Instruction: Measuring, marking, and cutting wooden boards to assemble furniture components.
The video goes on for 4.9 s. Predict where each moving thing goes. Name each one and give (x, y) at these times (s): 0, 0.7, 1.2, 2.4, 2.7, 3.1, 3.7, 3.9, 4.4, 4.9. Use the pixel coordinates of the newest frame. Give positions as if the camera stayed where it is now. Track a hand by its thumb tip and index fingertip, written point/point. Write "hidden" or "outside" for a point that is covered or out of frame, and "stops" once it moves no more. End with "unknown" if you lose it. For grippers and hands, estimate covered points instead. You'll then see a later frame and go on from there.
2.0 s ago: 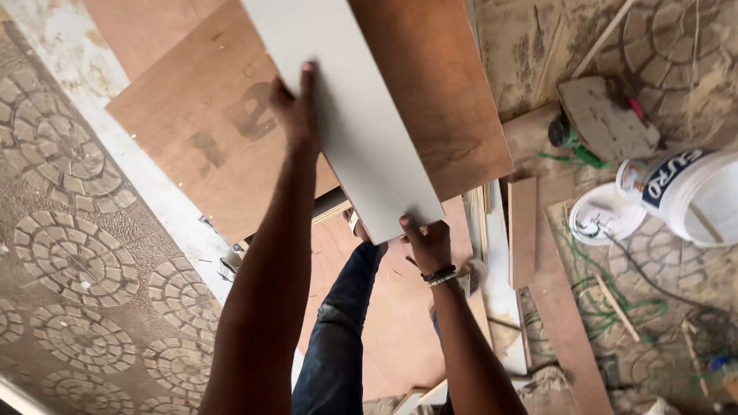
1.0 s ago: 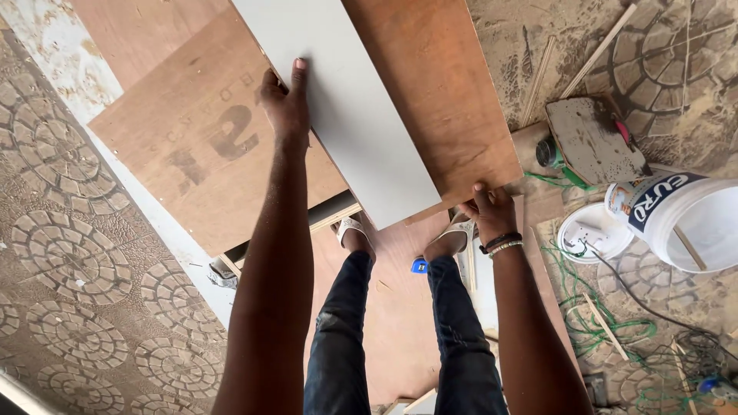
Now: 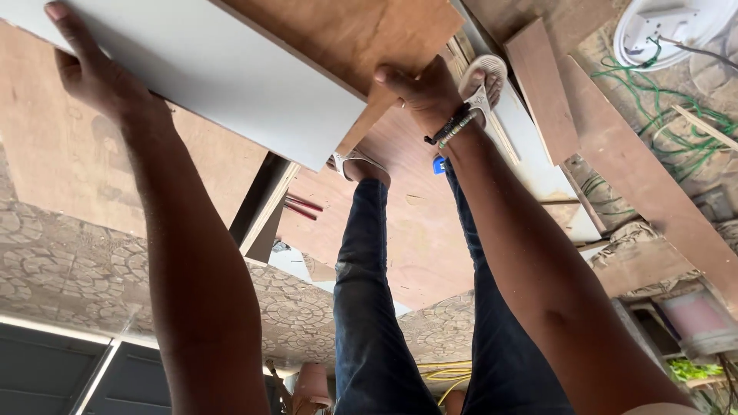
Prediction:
white laminated board: (202, 63) (181, 49) (174, 52) (165, 31) (161, 30) (165, 32) (175, 37) (158, 35) (152, 24) (148, 18)
orange-brown plywood board: (340, 29) (315, 7) outside outside outside outside outside outside outside outside
left hand: (66, 25)/(75, 8) (58, 11)/(68, 3) (42, 8)/outside (72, 2)/outside (65, 2)/outside (70, 2)/outside (72, 4)/outside outside outside outside
right hand: (375, 78)/(380, 72) (369, 64)/(379, 58) (357, 95)/(385, 70) outside outside outside outside (329, 89)/(343, 53) (348, 103)/(340, 83) (351, 91)/(346, 76)

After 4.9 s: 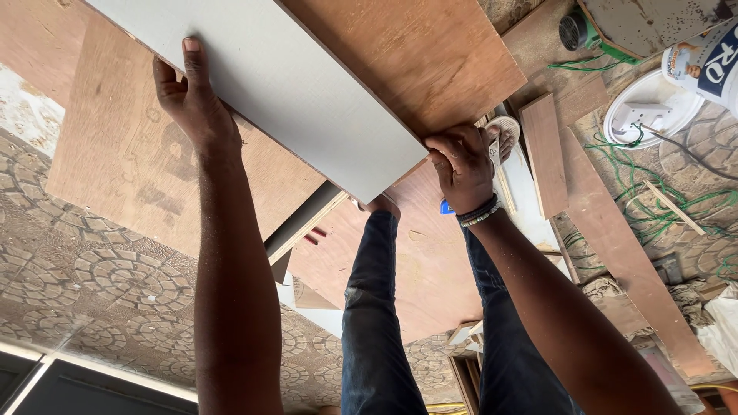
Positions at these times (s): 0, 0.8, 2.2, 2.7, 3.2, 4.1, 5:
white laminated board: (256, 75) (248, 68) (244, 57) (248, 58) (255, 47) (246, 56) (243, 59)
orange-brown plywood board: (392, 48) (380, 39) (365, 19) (371, 20) outside outside outside
left hand: (194, 48)/(189, 38) (191, 50)/(188, 38) (192, 44)/(190, 37) (190, 45)/(187, 32) outside outside unknown
right hand: (429, 151)/(430, 138) (414, 149)/(423, 141) (404, 158)/(413, 141) (404, 153)/(414, 140) stops

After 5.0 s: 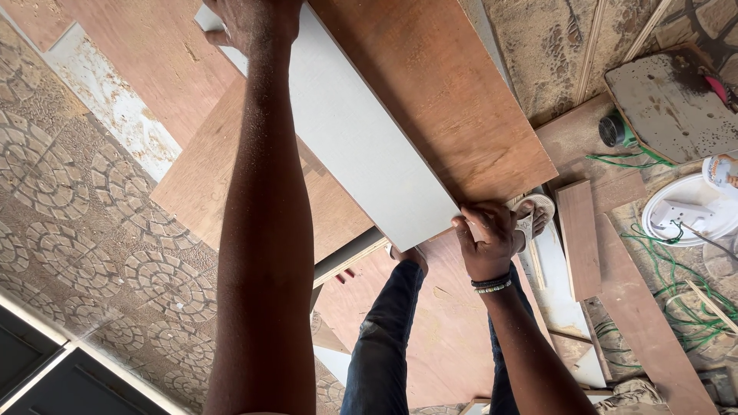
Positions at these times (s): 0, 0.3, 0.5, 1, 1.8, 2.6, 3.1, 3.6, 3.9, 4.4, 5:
white laminated board: (329, 121) (327, 117) (323, 117) (335, 120) (367, 99) stops
orange-brown plywood board: (424, 83) (424, 92) (427, 95) (427, 94) (459, 74) stops
green circular saw with wooden base: (669, 110) (669, 110) (669, 110) (669, 110) (669, 110) (731, 63) outside (646, 237) (586, 221) (580, 207) (562, 205)
right hand: (453, 219)/(463, 210) (456, 220)/(466, 211) (457, 220)/(469, 210) (464, 221)/(473, 209) (643, 188)/(644, 188) outside outside (729, 281)/(675, 264) (627, 281)/(591, 268) (616, 270)/(585, 271) (605, 276)/(572, 266)

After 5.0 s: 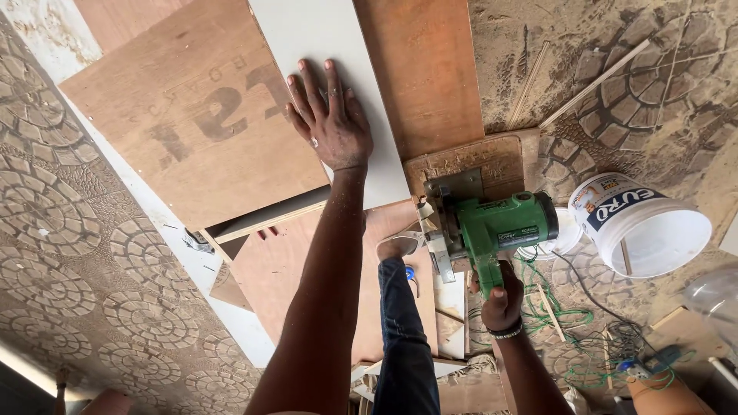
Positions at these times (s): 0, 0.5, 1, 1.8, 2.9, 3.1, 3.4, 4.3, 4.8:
green circular saw with wooden base: (482, 217) (480, 205) (472, 178) (466, 139) (442, 16) outside outside outside outside
left hand: (346, 89)/(328, 60) (345, 90)/(326, 60) (345, 87)/(324, 57) (342, 85)/(321, 53) (344, 85)/(325, 51) (343, 83)/(325, 52) (345, 83)/(326, 51) (349, 78)/(328, 46) (342, 74)/(320, 43)
right hand: (503, 288)/(477, 274) (501, 277)/(475, 263) (497, 249)/(470, 247) (492, 214)/(461, 207) (470, 77)/(437, 84) (463, 33)/(429, 50) outside outside outside

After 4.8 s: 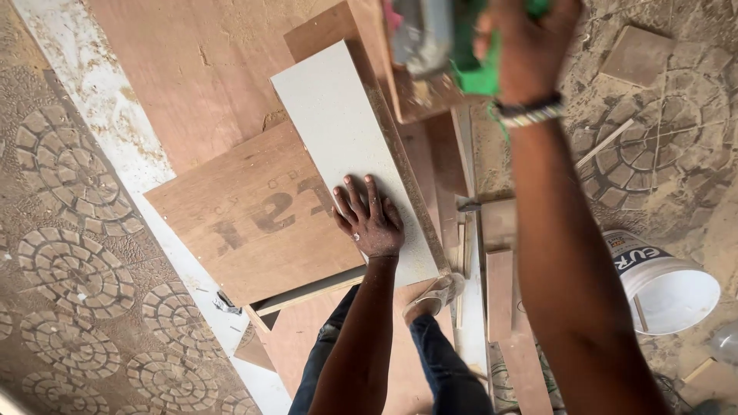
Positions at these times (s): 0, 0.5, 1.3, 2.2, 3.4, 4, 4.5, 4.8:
white laminated board: (355, 167) (355, 167) (355, 167) (381, 197) (520, 374) hidden hidden hidden
orange-brown plywood board: (447, 156) (447, 156) (447, 156) (447, 156) (447, 156) (447, 156) (566, 60) (581, 56)
green circular saw with wooden base: (450, 46) (575, 135) (599, 166) stops
narrow plywood offcut: (398, 156) (398, 156) (398, 156) (416, 173) hidden hidden hidden hidden
left hand: (384, 196)/(367, 173) (383, 202)/(366, 178) (392, 194)/(368, 171) (402, 229)/(358, 210) (445, 228)/(423, 234) (462, 207)/(439, 209) (462, 202)/(441, 198) (468, 203)/(448, 199)
right hand: outside (634, 143)/(615, 146) (569, 220)/(559, 213) (409, 261)/(436, 232) (495, 385)/(510, 387) (523, 154)/(553, 131) (508, 116)/(545, 84) (541, 101)/(543, 83)

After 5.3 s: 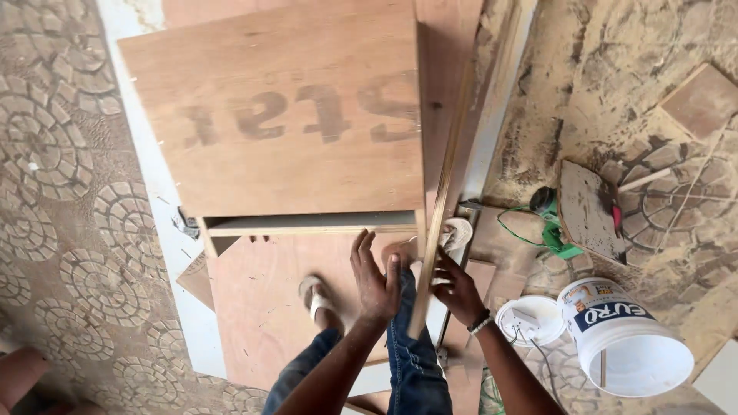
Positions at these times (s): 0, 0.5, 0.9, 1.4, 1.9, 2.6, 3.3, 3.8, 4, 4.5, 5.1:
orange-brown plywood board: (443, 207) (442, 220) (465, 279) (370, 270) (283, 275) (329, 250) (285, 262) (287, 254) (290, 256) (334, 246) (338, 243)
left hand: (402, 255)/(376, 231) (428, 276)/(434, 260) (420, 382)/(417, 347) (261, 307)/(271, 272) (231, 267)/(193, 265) (250, 284)/(215, 259) (241, 284)/(223, 266) (235, 282)/(224, 266) (236, 282)/(225, 266) (231, 269)/(216, 252) (238, 268)/(236, 256)
right hand: (434, 288)/(443, 250) (479, 261)/(448, 250) (515, 261)/(474, 261) (426, 297)/(449, 271) (367, 267)/(385, 249) (442, 259)/(446, 255) (423, 275)/(422, 269) (431, 270)/(426, 268) (432, 272)/(426, 268) (492, 265)/(495, 263) (442, 261)/(444, 261)

